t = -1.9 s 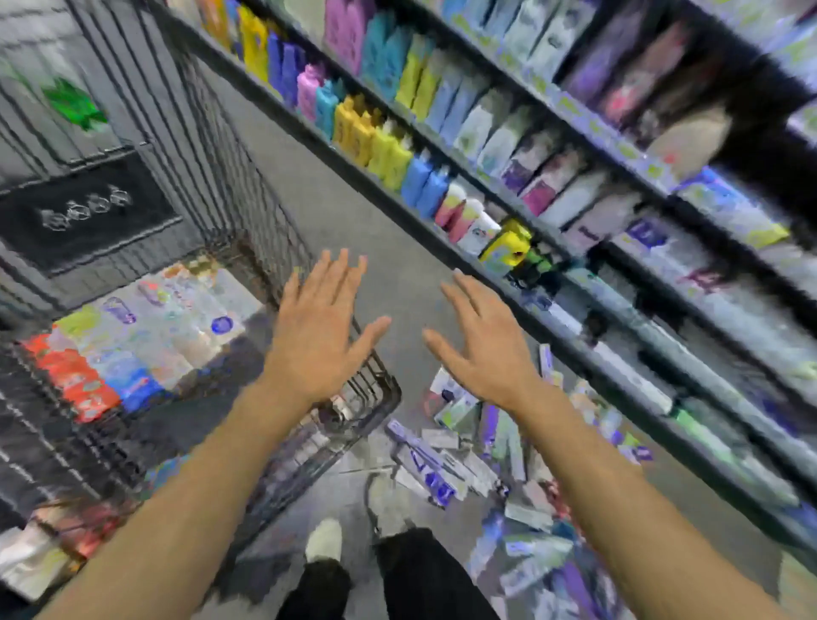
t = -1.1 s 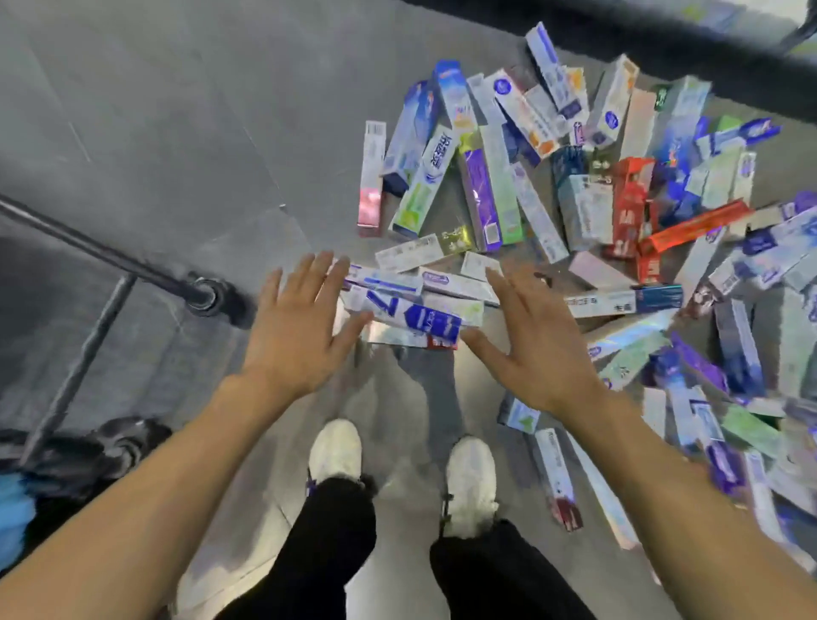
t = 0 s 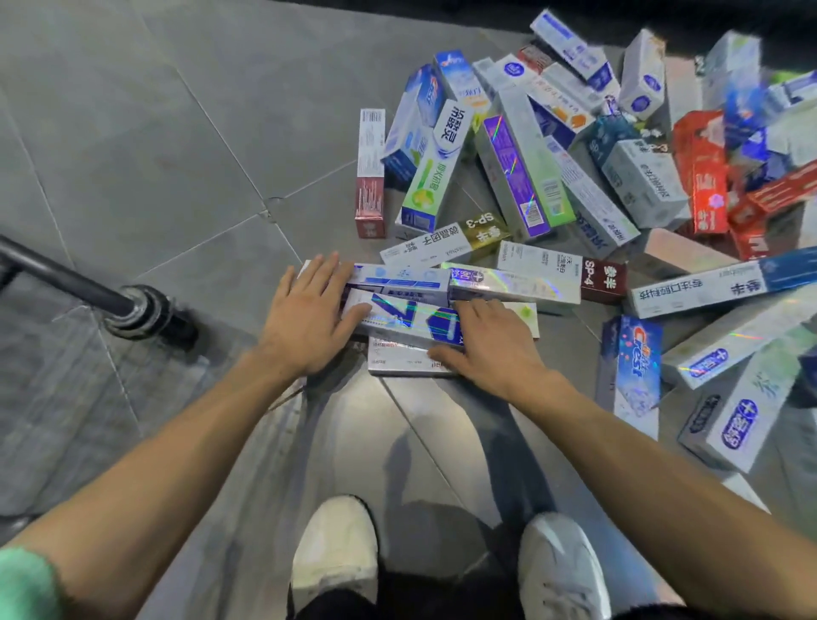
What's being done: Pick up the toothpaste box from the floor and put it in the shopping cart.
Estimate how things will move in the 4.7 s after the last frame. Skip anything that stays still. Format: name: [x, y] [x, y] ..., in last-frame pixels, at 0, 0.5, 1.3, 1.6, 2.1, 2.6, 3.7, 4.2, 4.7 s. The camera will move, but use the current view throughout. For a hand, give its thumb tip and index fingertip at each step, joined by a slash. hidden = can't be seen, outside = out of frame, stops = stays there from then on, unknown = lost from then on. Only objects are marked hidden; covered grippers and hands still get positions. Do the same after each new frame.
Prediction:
white and navy toothpaste box: [403, 320] [518, 251] [541, 148] hidden hidden hidden hidden outside hidden
blue Crest toothpaste box: [396, 281] [398, 287] [367, 214] outside hidden hidden hidden hidden hidden
left hand: [364, 304]/[344, 267] [377, 291]/[359, 251] [376, 125]/[382, 157] unknown
right hand: [430, 344]/[457, 304] [513, 300]/[550, 283] [486, 200]/[520, 168] unknown

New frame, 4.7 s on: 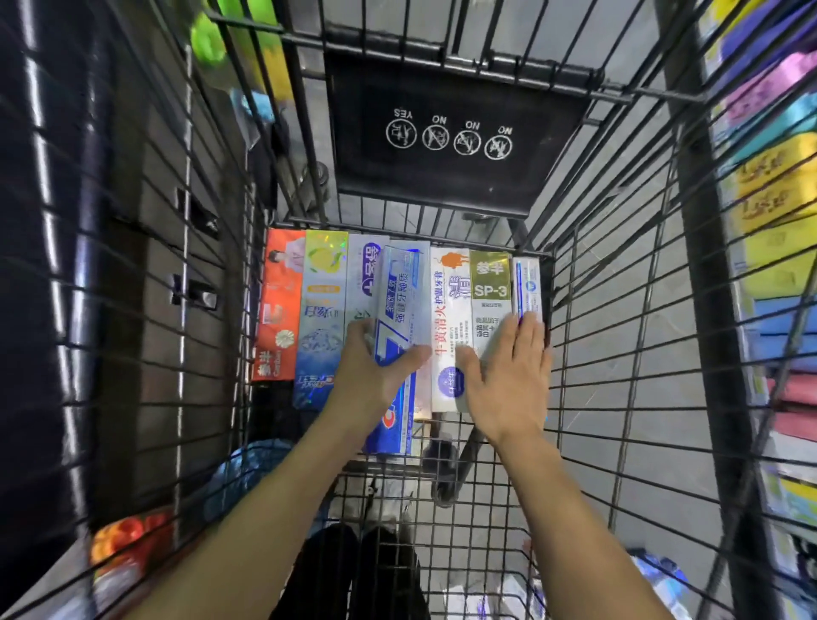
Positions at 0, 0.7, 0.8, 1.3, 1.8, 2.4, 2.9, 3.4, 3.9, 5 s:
white and navy toothpaste box: [527, 302] [530, 334] stops
blue Crest toothpaste box: [398, 345] [295, 271] [291, 268] [277, 249] [271, 296] stops
red and white SP-4 toothpaste box: outside outside outside outside outside outside outside outside [452, 613] [460, 590]
left hand: [426, 350]/[390, 325] [300, 318]/[275, 281] [296, 315]/[274, 289] [302, 305]/[282, 283] [477, 436]/[447, 318] outside outside outside/[483, 610] [425, 607]/[453, 596] outside/[458, 595]
right hand: [469, 344]/[517, 313] [395, 346]/[426, 302] [396, 348]/[427, 304] [416, 367]/[442, 320] [523, 449]/[565, 362] outside outside outside outside outside

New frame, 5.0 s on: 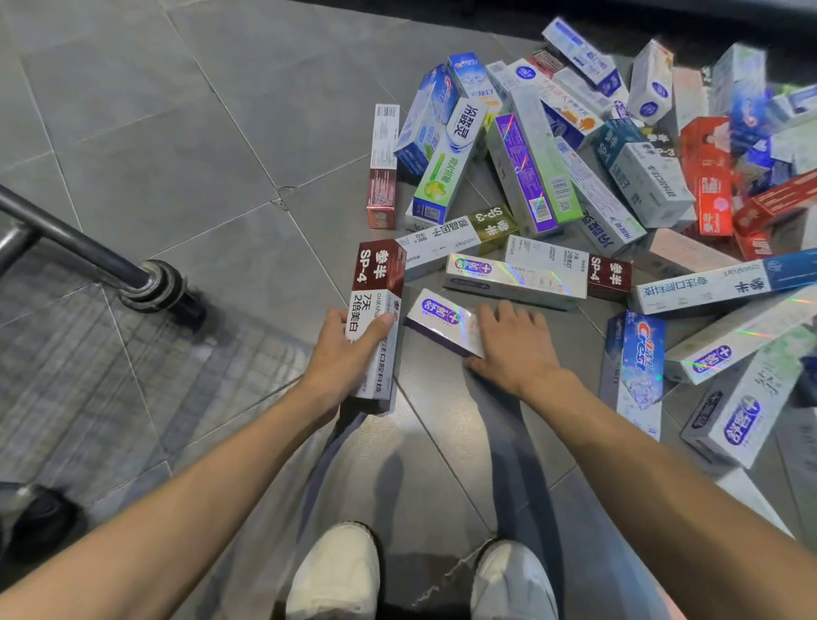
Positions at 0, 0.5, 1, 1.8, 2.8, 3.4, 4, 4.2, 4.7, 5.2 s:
red and white SP-4 toothpaste box: [375, 322] [360, 252] hidden hidden hidden hidden hidden hidden hidden hidden
silver and purple toothpaste box: [462, 329] [477, 245] hidden hidden hidden hidden hidden hidden hidden hidden
left hand: [391, 314]/[367, 320] [393, 239]/[348, 227] unknown
right hand: [464, 358]/[483, 317] [435, 253]/[481, 216] unknown

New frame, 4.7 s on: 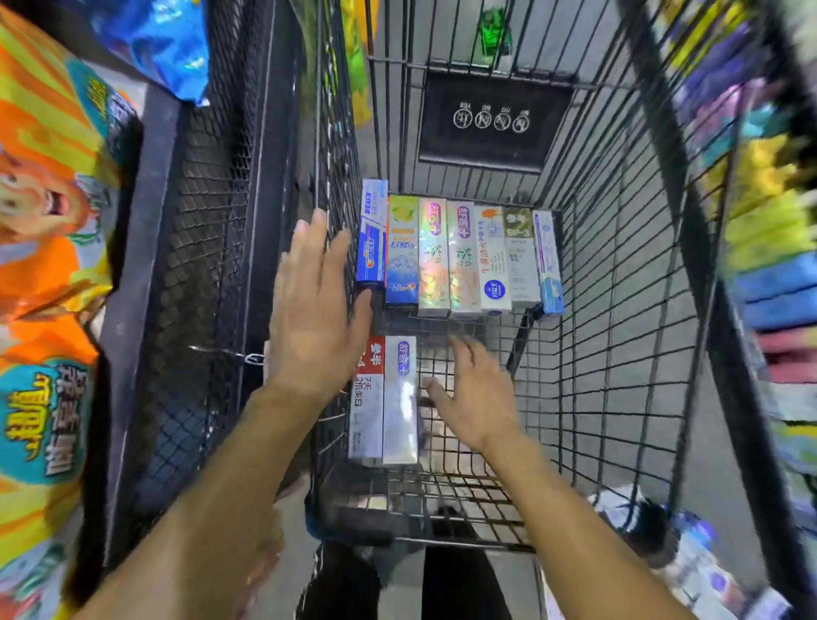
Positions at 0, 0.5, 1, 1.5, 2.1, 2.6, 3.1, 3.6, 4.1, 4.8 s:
iridescent white and purple toothpaste box: hidden [551, 608] [551, 608] [551, 608] [553, 615] [554, 588] [561, 600] outside outside [452, 383]
white and dark red SP-4 toothpaste box: hidden outside outside outside outside outside outside outside outside [532, 389]
left hand: [361, 289]/[337, 233] [646, 521]/[635, 459] outside [580, 619]/[593, 602] [543, 612]/[555, 595] [562, 590]/[550, 576] [575, 606]/[563, 587] outside outside [477, 393]/[438, 363]
right hand: [426, 373]/[453, 331] [750, 590]/[765, 551] outside outside outside outside outside outside outside [497, 393]/[523, 353]

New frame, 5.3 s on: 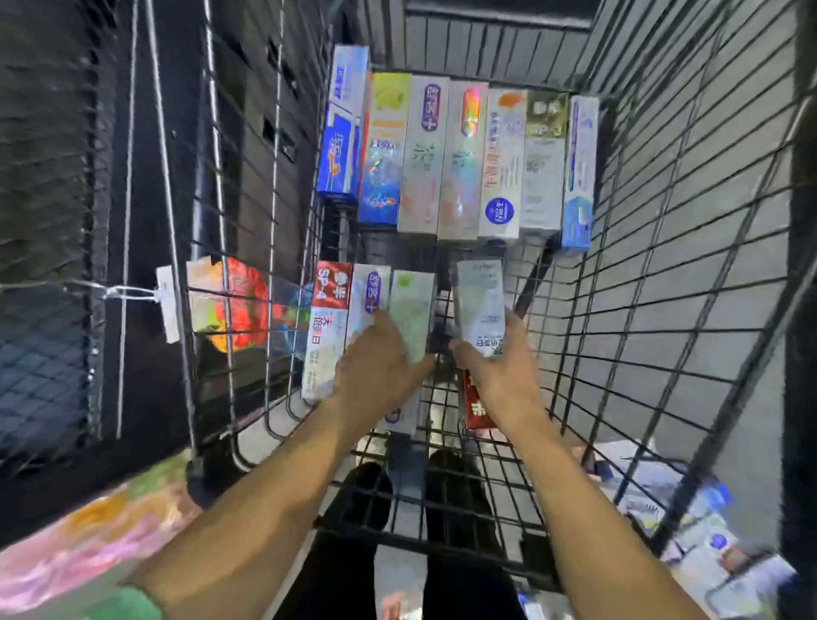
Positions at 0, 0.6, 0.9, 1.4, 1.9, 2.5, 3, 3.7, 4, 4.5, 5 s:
white and dark red SP-4 toothpaste box: [481, 340] [466, 348] [442, 343] [441, 352] stops
white and gold SP-3 toothpaste box: [554, 508] [554, 508] [554, 508] [554, 508] [554, 508] [554, 508] [554, 508] [554, 508] [554, 508] [546, 509] [580, 550]
left hand: [440, 351]/[374, 307] [410, 348]/[356, 313] [397, 340]/[371, 289] [383, 346]/[379, 312] [494, 354]/[486, 285] outside outside [577, 503]/[596, 484] [562, 488]/[577, 473] [581, 461]/[588, 440] [596, 486]/[606, 467]
right hand: [454, 344]/[479, 309] [440, 351]/[468, 326] [416, 347]/[457, 322] [417, 366]/[457, 339] [527, 353]/[577, 296] outside outside [560, 519]/[584, 523] [543, 505]/[571, 509] [527, 503]/[548, 509] [567, 530]/[588, 541]

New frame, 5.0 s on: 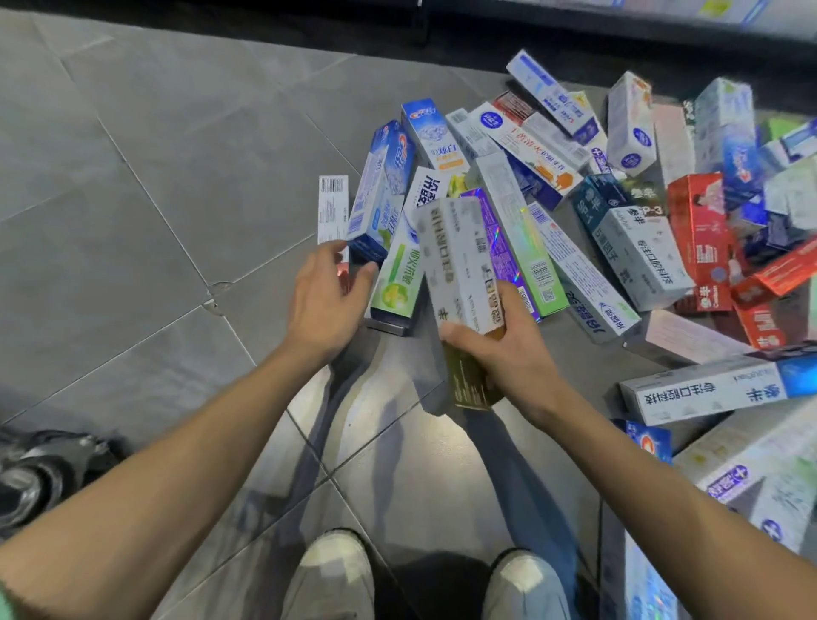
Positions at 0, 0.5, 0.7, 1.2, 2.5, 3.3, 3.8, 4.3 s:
white and gold SP-3 toothpaste box: [462, 300] [483, 297] [484, 299] outside hidden hidden hidden hidden
green and white toothpaste box: [407, 253] [414, 237] [410, 236] [298, 84] hidden hidden hidden hidden
left hand: [369, 262]/[342, 243] [437, 274]/[389, 263] [421, 266]/[387, 263] outside/[313, 93] unknown
right hand: [440, 325]/[467, 285] [461, 306]/[483, 277] [462, 304]/[486, 277] outside unknown

